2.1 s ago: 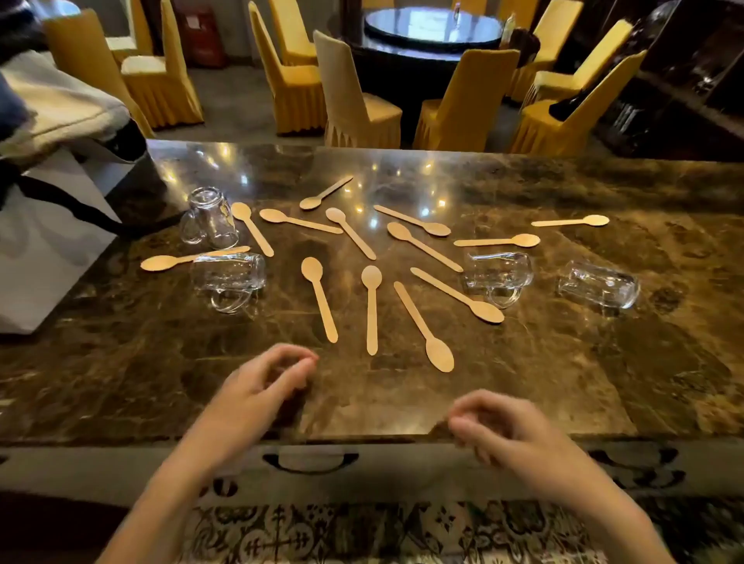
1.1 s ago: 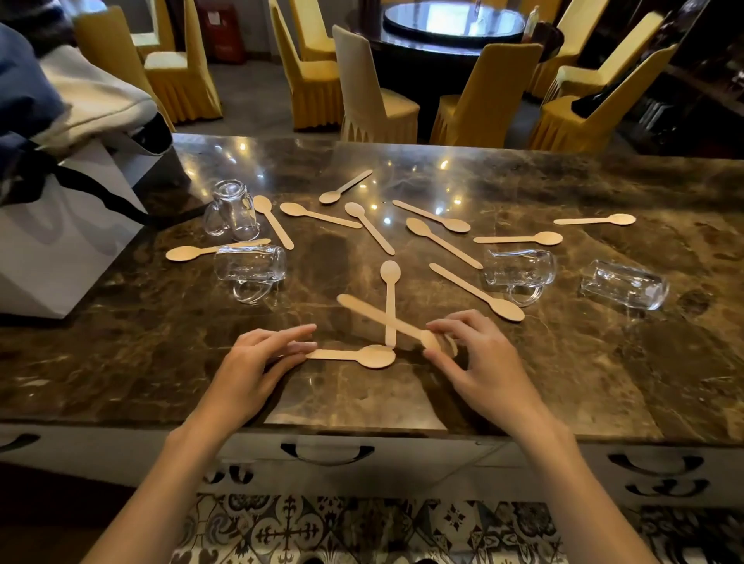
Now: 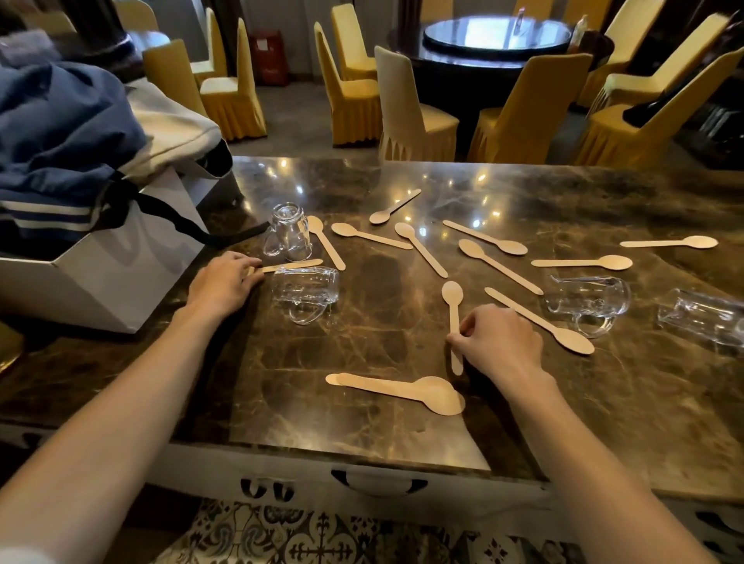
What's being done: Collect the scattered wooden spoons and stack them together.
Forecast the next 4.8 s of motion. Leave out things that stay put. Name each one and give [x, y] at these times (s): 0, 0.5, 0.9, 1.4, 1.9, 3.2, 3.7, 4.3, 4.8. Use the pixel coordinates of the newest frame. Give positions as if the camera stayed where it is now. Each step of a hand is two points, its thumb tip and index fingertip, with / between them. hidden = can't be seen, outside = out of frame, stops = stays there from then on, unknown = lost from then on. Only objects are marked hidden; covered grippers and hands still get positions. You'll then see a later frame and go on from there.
wooden spoon: [455, 324] [425, 326] [393, 382] [429, 381] [429, 381] hidden hidden hidden hidden
wooden spoon: [276, 267] [266, 271] [214, 270] [430, 364] [421, 371] hidden hidden hidden hidden
wooden spoon: [541, 322] [541, 322] [541, 322] [530, 313] [483, 302] [430, 377] stops
wooden spoon: [421, 249] [421, 249] [421, 249] [421, 249] [421, 249] [438, 247] [464, 225] [454, 353] [436, 320]
wooden spoon: [500, 266] [500, 266] [500, 266] [500, 266] [500, 266] [499, 262] [488, 268] [502, 251] [436, 358]
left hand: [263, 271]/[259, 261] [254, 280]/[251, 275] [202, 275]/[200, 271] [410, 356]/[413, 361] [390, 353]/[398, 344] [433, 246]/[447, 241] [457, 234]/[461, 228] [431, 355]/[433, 353] [378, 266]/[384, 257]
right hand: [449, 330]/[463, 335] [448, 343]/[446, 338] [420, 377]/[415, 376] [523, 314]/[528, 304] [488, 305]/[481, 291] [525, 270]/[520, 270] [520, 273]/[514, 275] [533, 270]/[529, 265] [470, 356]/[462, 353]

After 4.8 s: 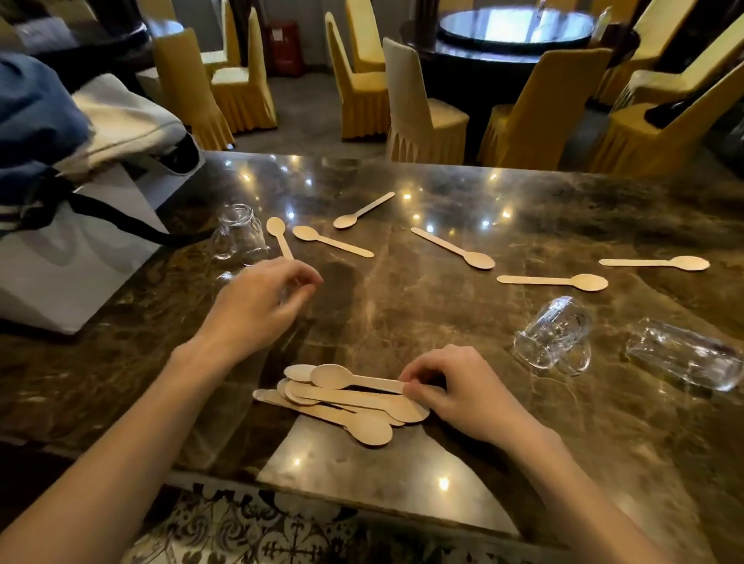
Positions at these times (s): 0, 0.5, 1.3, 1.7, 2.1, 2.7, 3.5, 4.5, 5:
wooden spoon: [331, 242] [340, 245] [369, 251] [386, 375] [368, 367] hidden hidden hidden hidden
wooden spoon: [453, 249] [448, 246] [439, 250] [398, 260] [376, 346] [356, 381] [356, 381] hidden hidden
wooden spoon: [282, 242] [282, 242] [282, 242] [282, 242] [282, 242] [290, 264] [337, 246] [353, 375] hidden
wooden spoon: [363, 210] [363, 210] [363, 210] [363, 210] [363, 210] [363, 210] [363, 212] [368, 349] [367, 374]
left hand: [311, 279]/[320, 269] [338, 238]/[352, 233] [390, 248]/[394, 245] [389, 371]/[393, 370] [356, 262]/[365, 266] [306, 237]/[307, 241] [346, 241]/[362, 235] [396, 297]/[404, 305] [530, 259]/[525, 251]
right hand: [402, 383]/[395, 379] [445, 252]/[453, 239] [459, 256]/[466, 249] [430, 288]/[432, 267] [415, 356]/[408, 330] [399, 244]/[392, 228] [378, 212]/[374, 210] [395, 355]/[386, 343] [443, 358]/[438, 346]

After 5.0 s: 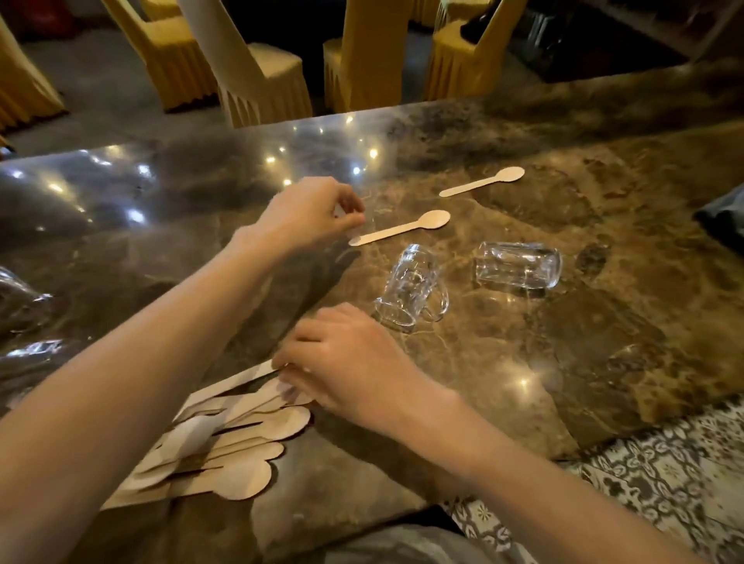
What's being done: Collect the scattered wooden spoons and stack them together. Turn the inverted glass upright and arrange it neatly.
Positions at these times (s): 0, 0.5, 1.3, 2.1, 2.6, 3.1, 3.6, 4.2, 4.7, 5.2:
wooden spoon: [227, 413] hidden hidden [244, 405] [244, 405] [244, 405] [244, 405] hidden hidden hidden
wooden spoon: [401, 229] [411, 224] [409, 218] [215, 382] [189, 418] [203, 406] [215, 396] hidden hidden hidden
wooden spoon: [484, 183] [482, 183] [471, 185] [267, 293] [224, 371] [210, 407] [214, 410] hidden hidden hidden
small glass mug: [35, 363] [35, 363] [35, 363] [35, 363] [35, 363] [35, 363] [35, 363] [28, 369] [40, 355] [100, 279]
small glass mug: [408, 286] [408, 286] [408, 286] [408, 286] [408, 286] [408, 286] [408, 286] [408, 286] [403, 288] [385, 303]
left hand: [368, 217]/[364, 208] [396, 230]/[388, 224] [393, 227]/[387, 223] [193, 390]/[200, 384] [191, 417]/[195, 400] [16, 445]/[5, 420] [56, 427]/[48, 404] [67, 413]/[62, 402] [50, 391]/[53, 382] [91, 295]/[101, 279]
right hand: [299, 366]/[291, 353] [499, 186]/[497, 172] [480, 183]/[476, 178] [282, 302]/[265, 290] [242, 372]/[223, 367] [229, 399]/[217, 399] [286, 377]/[273, 369] [448, 302]/[450, 291] [429, 287]/[435, 297] [422, 290]/[416, 297]

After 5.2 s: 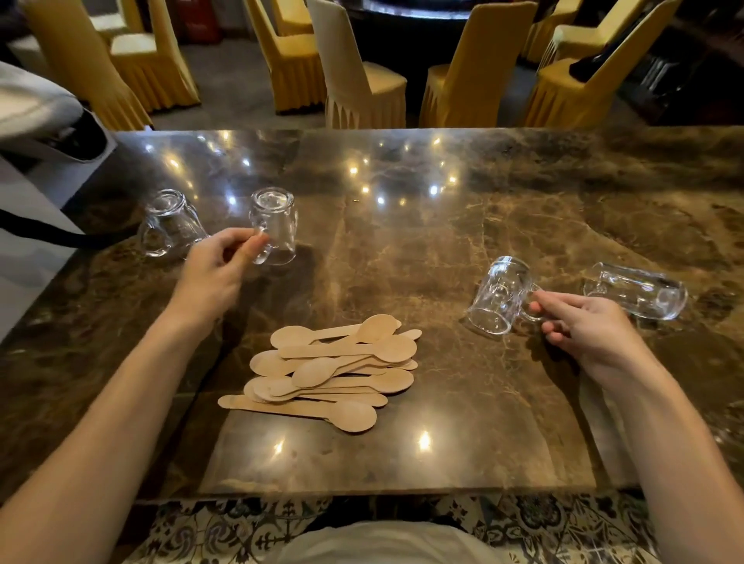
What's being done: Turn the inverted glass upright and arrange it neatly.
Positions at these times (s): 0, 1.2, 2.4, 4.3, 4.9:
small glass mug: [273, 226] [306, 200] stops
small glass mug: [500, 295] [425, 208] [346, 193] stops
left hand: [268, 235]/[271, 226] [301, 216]/[299, 209] [143, 246]/[143, 232] [241, 252]/[239, 253] [261, 272]/[257, 265]
right hand: [533, 292]/[526, 298] [409, 229]/[404, 238] [335, 209]/[333, 214] [616, 264]/[610, 262] [616, 272]/[610, 270]

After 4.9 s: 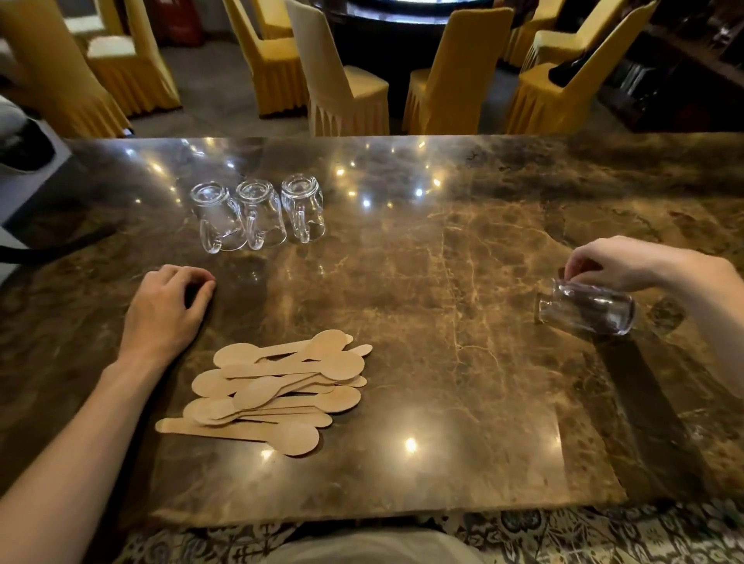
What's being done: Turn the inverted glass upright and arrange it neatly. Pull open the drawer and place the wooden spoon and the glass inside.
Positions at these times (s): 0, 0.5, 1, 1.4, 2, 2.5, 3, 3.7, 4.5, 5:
small glass mug: [586, 308] [554, 309] [390, 241] [363, 194] [349, 200] [348, 198] [350, 209] stops
white drawer with black handle: hidden hidden hidden hidden hidden hidden hidden outside [230, 544] outside
left hand: [210, 287]/[207, 279] [208, 284]/[205, 279] [205, 289]/[208, 279] [204, 288]/[208, 278] [205, 289]/[208, 278] [203, 288]/[209, 279] [190, 290]/[205, 282] [144, 386]/[151, 359] stops
right hand: [571, 282]/[565, 280] [553, 273]/[554, 284] [387, 229]/[399, 246] [360, 223]/[351, 215] [337, 224]/[338, 227] [334, 224]/[329, 227] [281, 320]/[287, 306] [303, 557]/outside [271, 527]/[247, 517] outside

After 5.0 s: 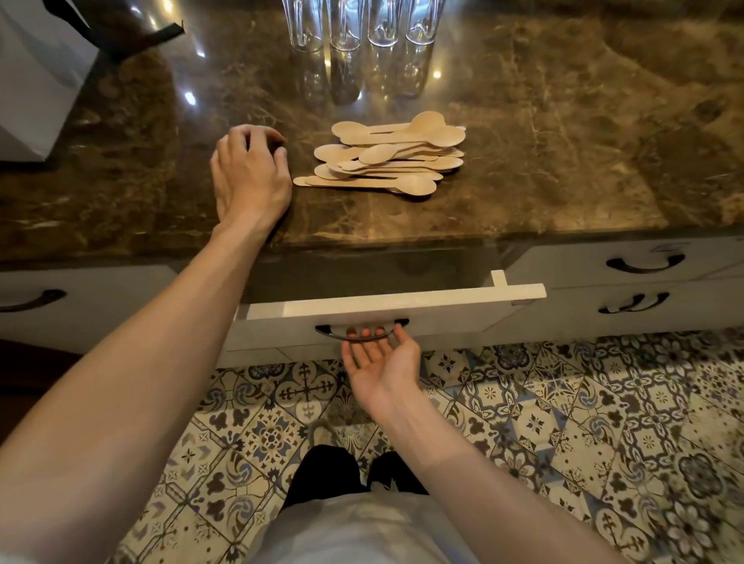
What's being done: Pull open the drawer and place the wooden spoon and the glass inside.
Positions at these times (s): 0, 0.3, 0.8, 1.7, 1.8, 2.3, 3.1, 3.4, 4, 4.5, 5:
stack of wooden spoons: [388, 155] [388, 155] [388, 155] [388, 155] [382, 158] [372, 159] [409, 255] [380, 359] [420, 384] [424, 385] [411, 364]
white drawer with black handle: [363, 322] [367, 372] [370, 446] stops
left hand: [278, 146]/[270, 133] [284, 147]/[270, 123] [286, 150]/[269, 126] [271, 150]/[266, 130] [270, 150]/[267, 130] [270, 150]/[266, 130] [270, 150]/[265, 129] [270, 149]/[265, 129] [268, 151]/[266, 129] [270, 150]/[267, 129] [279, 128]/[271, 117]
right hand: [386, 321]/[366, 321] [379, 387]/[368, 376] [382, 464]/[368, 446] [379, 199]/[383, 106] [376, 195]/[378, 114] [374, 180]/[376, 153] [342, 282]/[355, 286] [365, 381]/[378, 371] [444, 388]/[434, 384] [447, 389]/[431, 380] [368, 232]/[367, 250]

